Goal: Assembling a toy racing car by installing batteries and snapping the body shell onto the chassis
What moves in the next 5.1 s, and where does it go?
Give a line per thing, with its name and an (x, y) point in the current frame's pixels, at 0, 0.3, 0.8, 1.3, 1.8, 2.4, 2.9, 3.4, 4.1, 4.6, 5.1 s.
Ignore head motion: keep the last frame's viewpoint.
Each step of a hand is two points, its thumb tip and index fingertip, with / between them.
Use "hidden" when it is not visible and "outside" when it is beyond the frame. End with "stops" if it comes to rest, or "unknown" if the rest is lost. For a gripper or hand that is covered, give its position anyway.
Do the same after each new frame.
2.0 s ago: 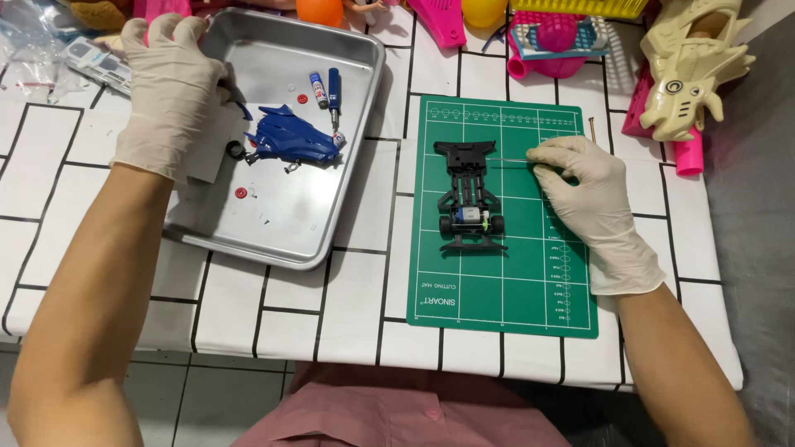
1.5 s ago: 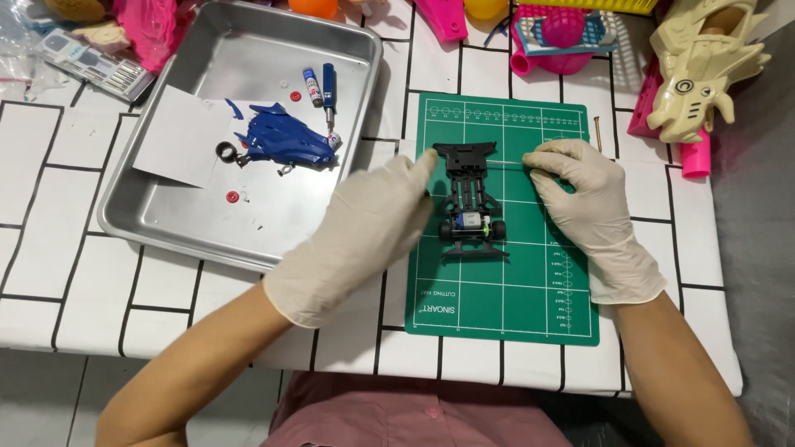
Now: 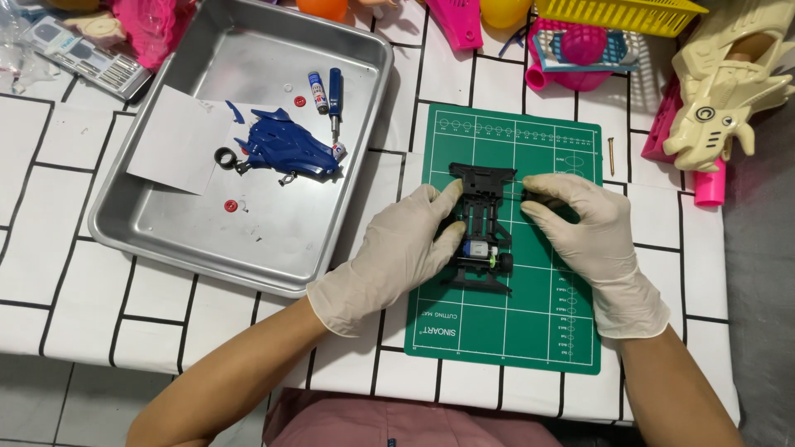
black toy car chassis: (479, 228) (482, 230) (482, 231) (485, 232) (486, 230) (489, 231) (491, 232) (499, 246) stops
left hand: (461, 227)/(459, 184) (461, 229)/(465, 185) (462, 228)/(465, 188) (463, 229)/(467, 187) (464, 224)/(467, 186) (465, 224)/(469, 189) (472, 212)/(469, 187) (489, 223)/(475, 198) (487, 223)/(476, 200) (487, 225)/(478, 192) (479, 218)/(463, 182)
right hand: (521, 200)/(525, 184) (517, 203)/(521, 187) (516, 203)/(522, 188) (521, 204)/(526, 183) (520, 204)/(527, 186) (525, 205)/(530, 186) (527, 203)/(533, 175) (520, 204)/(527, 177) (523, 206)/(531, 180) (525, 206)/(535, 179) (533, 205)/(542, 178)

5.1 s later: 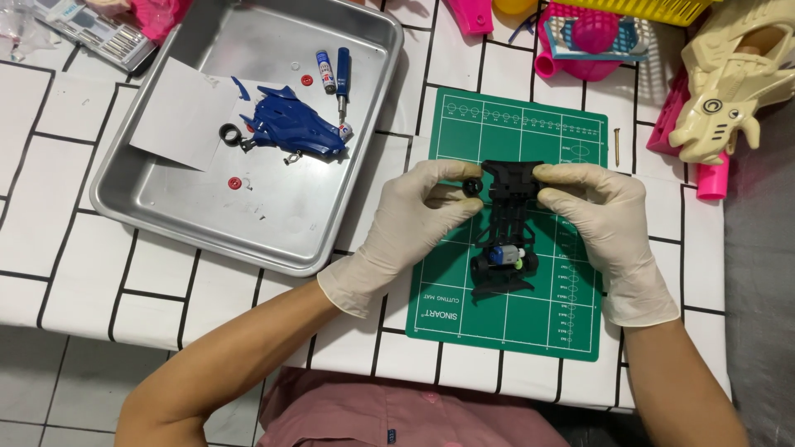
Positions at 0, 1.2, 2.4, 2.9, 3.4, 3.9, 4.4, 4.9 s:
black toy car chassis: (506, 228) (503, 227) (498, 231) (493, 236) (494, 238) stops
left hand: (486, 203)/(472, 165) (470, 179)/(472, 161) (475, 198)/(470, 174) (473, 199)/(472, 177) (474, 207)/(474, 184) (476, 211)/(472, 188) stops
right hand: (539, 193)/(549, 166) (531, 196)/(544, 170) (526, 200)/(536, 175) (525, 207)/(530, 186) (524, 209)/(531, 189) stops

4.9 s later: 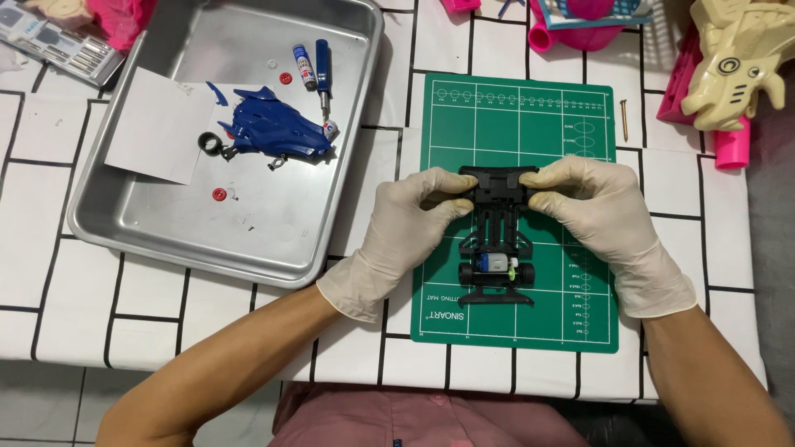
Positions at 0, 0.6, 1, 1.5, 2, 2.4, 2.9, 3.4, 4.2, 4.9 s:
black toy car chassis: (497, 235) (493, 230) (490, 230) (506, 223) (502, 222) (511, 219) (519, 225) (543, 227) (529, 232) (526, 236)
metal axle with black wheel: hidden hidden hidden (545, 182) (539, 185) (553, 187) (573, 190) (596, 193) hidden hidden
small black wheel: hidden hidden hidden (480, 183) (474, 183) (488, 177) (497, 181) (523, 188) (502, 192) (498, 198)
black rubber tire ring: (210, 143) (210, 143) (210, 143) (210, 143) (205, 139) (190, 114) (477, 171) (490, 183) (491, 191) (492, 198)
left hand: (471, 206)/(470, 185) (471, 192)/(473, 167) (468, 199)/(473, 172) (400, 121)/(401, 112) (205, 148)/(212, 132) (195, 119)/(193, 88) (474, 177)/(494, 147) (495, 186)/(491, 154) (504, 202)/(494, 169) (498, 212)/(481, 185)
right hand: (528, 200)/(528, 179) (526, 199)/(529, 176) (523, 213)/(524, 177) (541, 197)/(560, 121) (560, 166)/(532, 159) (535, 199)/(544, 162) (534, 194)/(537, 165) (513, 206)/(539, 165) (500, 211)/(527, 170) (491, 212)/(516, 173)

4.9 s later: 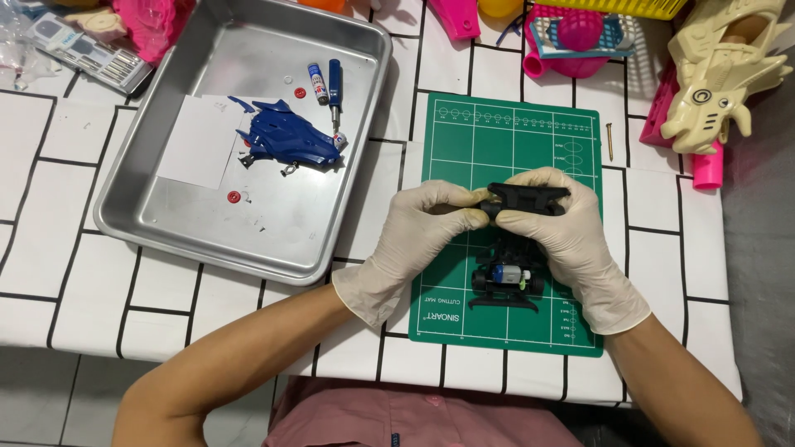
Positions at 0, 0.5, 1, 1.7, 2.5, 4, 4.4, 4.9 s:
left hand: (491, 221)/(476, 195) (487, 221)/(474, 197) (497, 216)/(484, 181) (492, 224)/(480, 193) (494, 215)/(481, 187) (494, 209)/(482, 187) (486, 201)/(476, 176) (491, 214)/(477, 193)

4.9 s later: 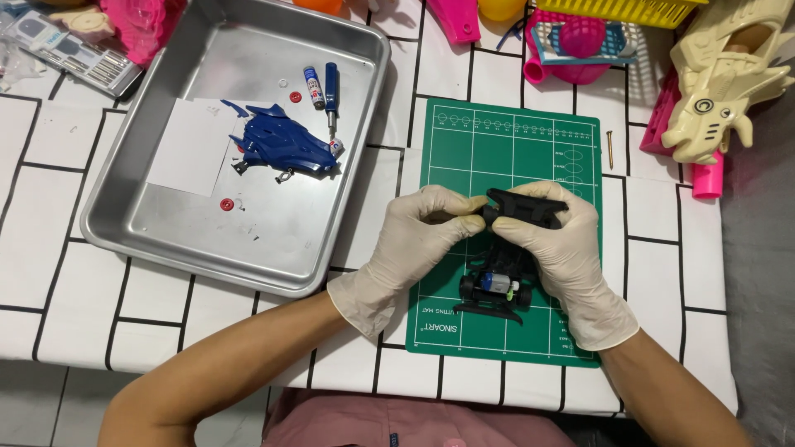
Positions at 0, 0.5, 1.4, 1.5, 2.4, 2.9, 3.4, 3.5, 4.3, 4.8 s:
left hand: (491, 225)/(477, 204) (490, 216)/(478, 191) (489, 215)/(476, 178) (490, 217)/(482, 189) (487, 231)/(482, 208) (485, 226)/(477, 204) (487, 235)/(477, 213) (488, 235)/(477, 213) (488, 219)/(479, 188) (491, 229)/(479, 208)

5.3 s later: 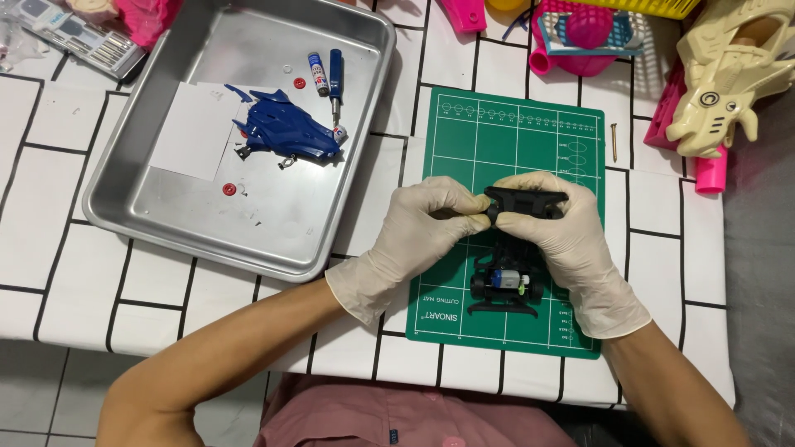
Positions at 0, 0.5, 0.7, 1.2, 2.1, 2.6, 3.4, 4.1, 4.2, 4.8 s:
black toy car chassis: (514, 248) (510, 235) (494, 226) (486, 222) (484, 192) (483, 190) (484, 204) (480, 198) stops
small black wheel: (493, 212) (492, 195) (477, 186) (465, 179) (460, 151) (458, 148) (457, 153) stops
black rubber tire ring: (493, 212) (492, 195) (477, 186) (465, 179) (460, 151) (458, 148) (457, 153) stops
blue car body shell: (291, 128) (291, 128) (291, 128) (291, 128) (291, 128) (291, 128) (291, 128) (306, 147) (300, 152) (286, 131)
left hand: (492, 228)/(483, 209) (497, 204)/(482, 167) (482, 193)/(466, 151) (475, 183)/(463, 164) (474, 187)/(464, 150) (476, 185)/(463, 148) (473, 216)/(474, 155) (305, 110)/(312, 87) (313, 119)/(315, 100) (371, 142)/(378, 107)
right hand: (483, 224)/(500, 187) (491, 208)/(512, 160) (508, 197)/(518, 151) (523, 185)/(519, 166) (506, 227)/(515, 163) (504, 225)/(509, 166) (507, 219)/(504, 200) (523, 197)/(521, 179) (525, 194)/(524, 177) (531, 187)/(527, 174)

